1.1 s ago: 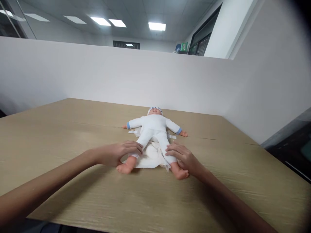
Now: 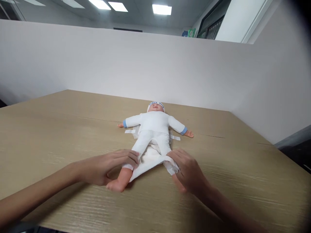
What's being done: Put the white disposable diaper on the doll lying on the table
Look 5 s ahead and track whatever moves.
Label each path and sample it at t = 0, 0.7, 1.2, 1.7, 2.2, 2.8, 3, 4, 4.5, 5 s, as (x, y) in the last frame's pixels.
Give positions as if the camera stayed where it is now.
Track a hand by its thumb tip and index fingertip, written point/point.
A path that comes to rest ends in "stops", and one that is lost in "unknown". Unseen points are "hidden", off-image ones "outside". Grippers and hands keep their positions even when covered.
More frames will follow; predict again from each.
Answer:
white disposable diaper: (152, 156) (155, 158) (155, 147) (154, 135) (152, 139) (152, 140) (153, 139) (152, 144) stops
left hand: (118, 182)/(137, 168) (138, 186)/(143, 166) (141, 140)/(143, 143) (149, 118)/(150, 125) (147, 121)/(140, 129) (141, 119)/(139, 121) (151, 115)/(150, 114) (168, 144)/(172, 125) (168, 142)/(172, 126) (167, 134)/(171, 124)
right hand: (174, 162)/(169, 164) (173, 154)/(175, 164) (172, 146)/(168, 147) (165, 124)/(167, 131) (167, 128)/(169, 133) (174, 139)/(174, 133) (174, 143)/(177, 141) (167, 130)/(171, 139) unknown

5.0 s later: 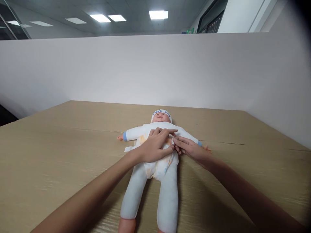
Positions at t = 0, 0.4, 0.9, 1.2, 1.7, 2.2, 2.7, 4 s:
white disposable diaper: (156, 161) (157, 159) (158, 156) (155, 154) (152, 154) (155, 156) (150, 155) (158, 156)
left hand: (175, 148)/(180, 135) (162, 137)/(166, 128) (142, 141)/(141, 144) (139, 136)/(138, 137) (133, 138)/(132, 139) (131, 138)/(129, 144) (141, 134)/(136, 142) (153, 138)/(145, 140)
right hand: (173, 139)/(174, 147) (167, 139)/(175, 145) (173, 143)/(178, 150) (172, 145)/(177, 150) (168, 151)/(171, 150) unknown

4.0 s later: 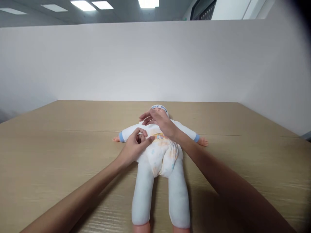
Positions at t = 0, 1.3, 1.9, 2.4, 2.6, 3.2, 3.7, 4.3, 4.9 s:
left hand: (154, 136)/(146, 138) (154, 172)/(152, 173) (151, 173)/(146, 167) (156, 175)/(147, 161) (156, 172)/(148, 162) (152, 168)/(149, 163) (153, 174)/(149, 168) (147, 157)/(150, 161) (145, 156)/(142, 163)
right hand: (150, 106)/(142, 118) (168, 174)/(168, 171) (165, 174)/(168, 164) (162, 174)/(167, 175) (162, 172)/(167, 176) (163, 168)/(166, 166) (164, 171)/(168, 170) (167, 158)/(163, 155) (171, 157)/(170, 158)

